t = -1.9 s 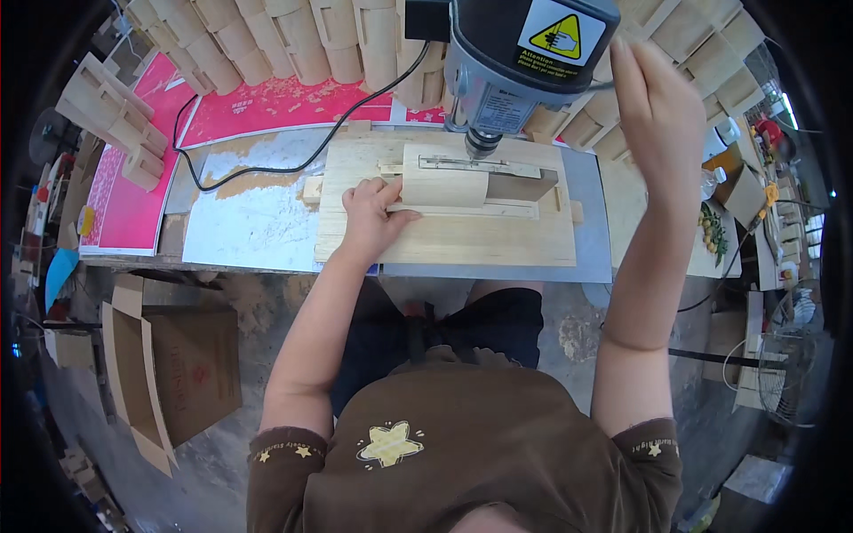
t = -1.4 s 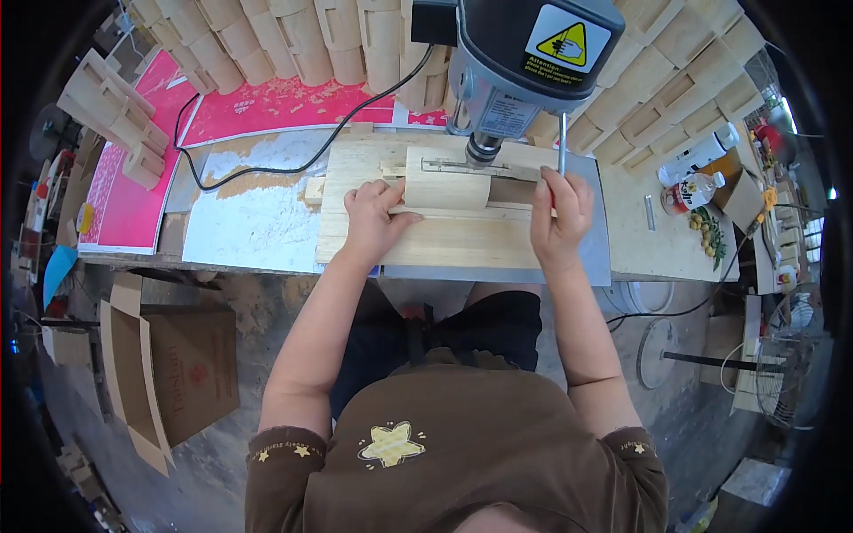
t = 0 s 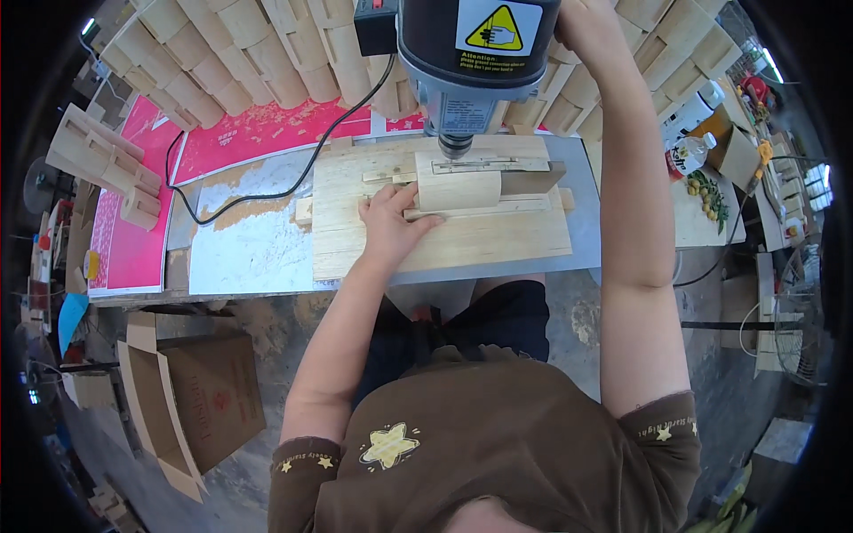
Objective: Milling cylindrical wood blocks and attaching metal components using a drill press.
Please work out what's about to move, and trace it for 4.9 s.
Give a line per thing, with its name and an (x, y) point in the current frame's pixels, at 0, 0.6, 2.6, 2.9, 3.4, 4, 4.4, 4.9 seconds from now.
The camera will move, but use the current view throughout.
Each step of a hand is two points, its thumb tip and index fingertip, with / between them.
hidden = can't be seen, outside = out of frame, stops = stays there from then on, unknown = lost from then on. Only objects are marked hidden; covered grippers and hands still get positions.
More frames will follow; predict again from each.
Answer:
cylindrical wooden block with slots: (458, 183) (339, 239) (427, 190) (416, 193) (417, 193) (455, 189) stops
wooden jig with metal guide bar: (513, 185) (473, 232) (487, 188) (479, 186) (480, 185) (510, 185) stops
drill press feed lever with red knob: (554, 37) hidden (559, 48) (532, 121) (541, 86) (538, 122) (539, 119) hidden
left hand: (434, 225)/(423, 188) (336, 252)/(325, 248) (399, 226)/(390, 187) (395, 228)/(386, 189) (396, 227)/(389, 190) (419, 221)/(416, 185) (421, 219)/(416, 182) (430, 213)/(413, 184)
right hand: outside (519, 224)/(530, 204) outside/(546, 0) (538, 155)/(538, 134) (552, 56)/(555, 54) (534, 159)/(535, 158) (546, 138)/(548, 133) (526, 149)/(525, 130)

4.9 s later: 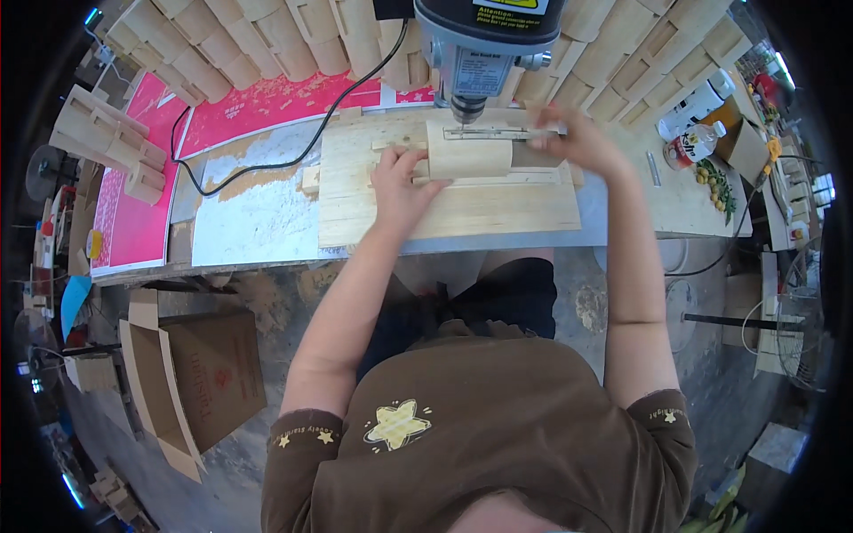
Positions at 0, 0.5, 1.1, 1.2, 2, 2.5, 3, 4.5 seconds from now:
cylindrical wooden block with slots: (469, 152) (277, 211) (190, 248) (196, 247) (121, 171) stops
wooden jig with metal guide bar: (524, 156) (488, 225) (486, 205) (492, 204) (512, 215) (470, 204) (471, 204) (486, 204)
left hand: (442, 183)/(426, 154) (257, 195)/(264, 204) (231, 246)/(196, 245) (236, 249)/(201, 252) (133, 168)/(115, 180) (338, 226)/(314, 192) (402, 250)/(398, 225) (355, 202)/(324, 178)
right hand: (539, 123)/(539, 105) (551, 211)/(547, 196) (547, 216)/(559, 183) (550, 220)/(563, 190) (564, 242)/(576, 221) (532, 222)/(539, 195) unknown

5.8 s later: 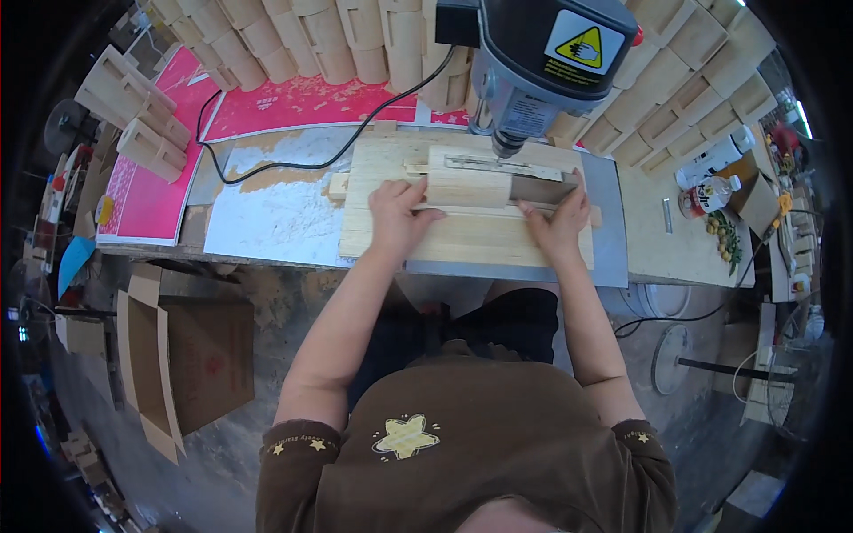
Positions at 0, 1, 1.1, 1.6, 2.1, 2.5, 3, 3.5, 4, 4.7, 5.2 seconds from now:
cylindrical wooden block with slots: (469, 180) (463, 177) (466, 177) (495, 182) (491, 183) (492, 184) (486, 181) (371, 231) (466, 244) (467, 183) (462, 182)
wooden jig with metal guide bar: (522, 189) (519, 188) (522, 189) (549, 193) (545, 193) (545, 194) (539, 191) (488, 253) (519, 250) (517, 192) (518, 191)
drill press feed lever with red knob: (633, 43) (586, 135) (582, 142) (619, 56) (589, 139) (605, 127) (628, 43) (628, 43) (628, 43) (628, 43) (620, 65)
left hand: (440, 218)/(431, 181) (432, 217)/(424, 186) (435, 216)/(427, 185) (455, 218)/(451, 184) (462, 214)/(456, 192) (460, 217)/(454, 188) (460, 207)/(451, 183) (343, 219)/(340, 236) (436, 238)/(426, 246) (439, 221)/(428, 181) (436, 218)/(434, 186)
right hand: (528, 202)/(581, 172) (574, 177)/(574, 165) (562, 179)/(564, 164) (615, 6)/(615, 22) (583, 176)/(578, 170) (620, 127)/(608, 125) (564, 169)/(565, 152) (537, 246)/(545, 224) (530, 252)/(537, 225) (528, 192)/(531, 158) (633, 22)/(622, 34)

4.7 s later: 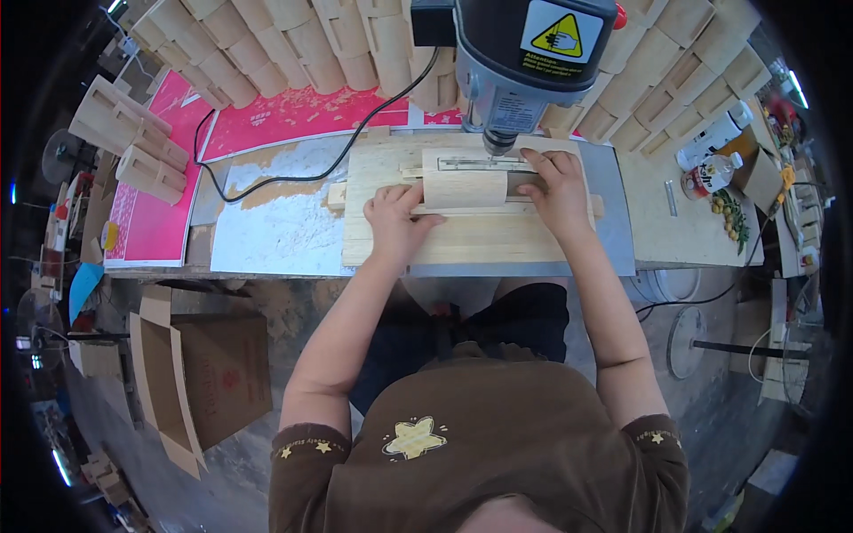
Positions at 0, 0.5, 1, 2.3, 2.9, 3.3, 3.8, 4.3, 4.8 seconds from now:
cylindrical wooden block with slots: (465, 181) (462, 181) (464, 180) (492, 182) (491, 180) (368, 220) (399, 251) (474, 237) (474, 173)
wooden jig with metal guide bar: (516, 187) (519, 185) (519, 186) (544, 186) (543, 186) (498, 240) (491, 249) (528, 243) (526, 182)
drill press feed lever with red knob: (616, 24) (605, 48) (575, 143) (582, 131) hidden hidden hidden hidden hidden
left hand: (439, 222)/(425, 183) (437, 219)/(431, 188) (436, 219)/(429, 190) (462, 217)/(455, 189) (466, 214)/(453, 189) (349, 231)/(337, 241) (368, 236)/(371, 251) (446, 252)/(426, 238) (451, 224)/(432, 184)
right hand: (527, 186)/(526, 152) (614, 3)/(605, 16) (560, 183)/(562, 170) (583, 165)/(581, 155) (560, 155)/(559, 147) (545, 235)/(551, 211) (534, 241)/(541, 219) (536, 245)/(542, 219) (535, 185)/(536, 149)

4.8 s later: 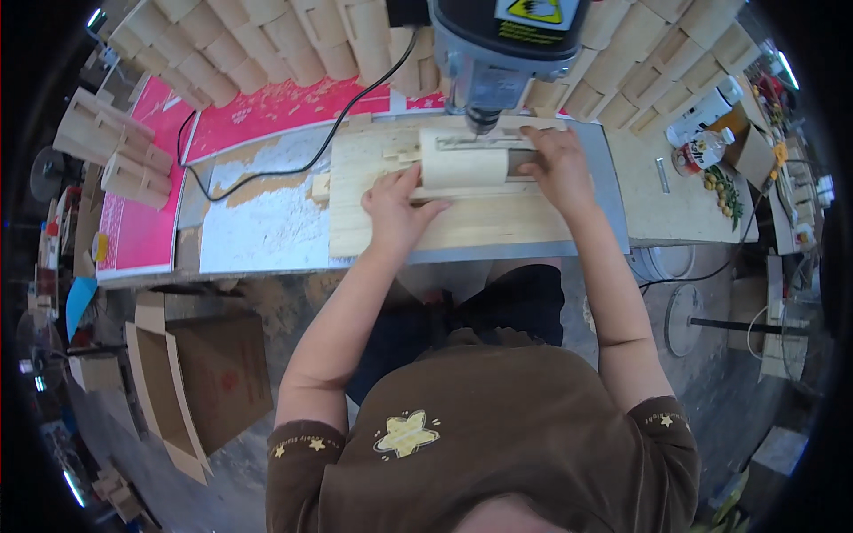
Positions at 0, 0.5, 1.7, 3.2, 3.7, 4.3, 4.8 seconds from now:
cylindrical wooden block with slots: (464, 159) (416, 169) (446, 163) (509, 160) (496, 158) (366, 186) (231, 241)
wooden jig with metal guide bar: (517, 165) (464, 157) (504, 166) (562, 168) (552, 163) (519, 208) (495, 227)
drill press feed lever with red knob: hidden (483, 19) (571, 69) (584, 122) (622, 3) hidden hidden
left hand: (443, 211)/(421, 172) (399, 206)/(395, 180) (410, 200)/(404, 187) (476, 203)/(464, 178) (474, 200)/(457, 168) (353, 206)/(337, 184) (257, 239)/(235, 233)
right hand: (527, 168)/(526, 132) (497, 176)/(544, 127) (603, 76)/(591, 90) (581, 163)/(571, 152) outside (566, 214)/(565, 193) (557, 227)/(558, 201)

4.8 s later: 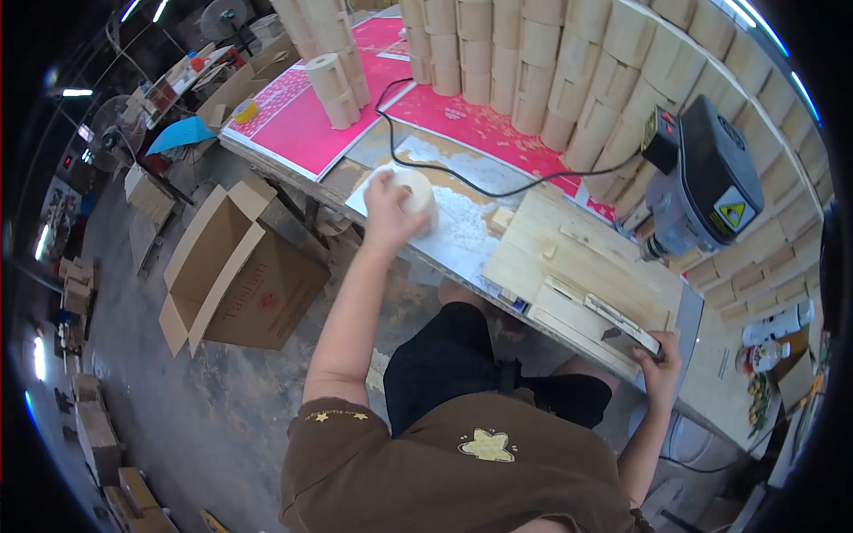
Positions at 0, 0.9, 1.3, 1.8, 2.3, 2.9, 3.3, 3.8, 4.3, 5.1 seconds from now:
cylindrical wooden block with slots: (411, 201) (296, 61) (313, 51) stops
cylindrical wooden block with slots: hidden hidden hidden hidden hidden hidden (814, 270) (536, 250) (541, 276) (570, 297)
left hand: (424, 216)/(408, 197) (313, 77)/(283, 70) (324, 55)/(296, 51) (413, 127)/(381, 96) (520, 323)/(531, 305) (518, 315)/(527, 298) (611, 328)/(608, 227) (529, 244)/(503, 187) (547, 251)/(532, 231) (572, 270)/(560, 251)
right hand: (638, 355)/(650, 335) (640, 365)/(652, 351) (636, 367)/(650, 360) (626, 370)/(642, 358) unknown

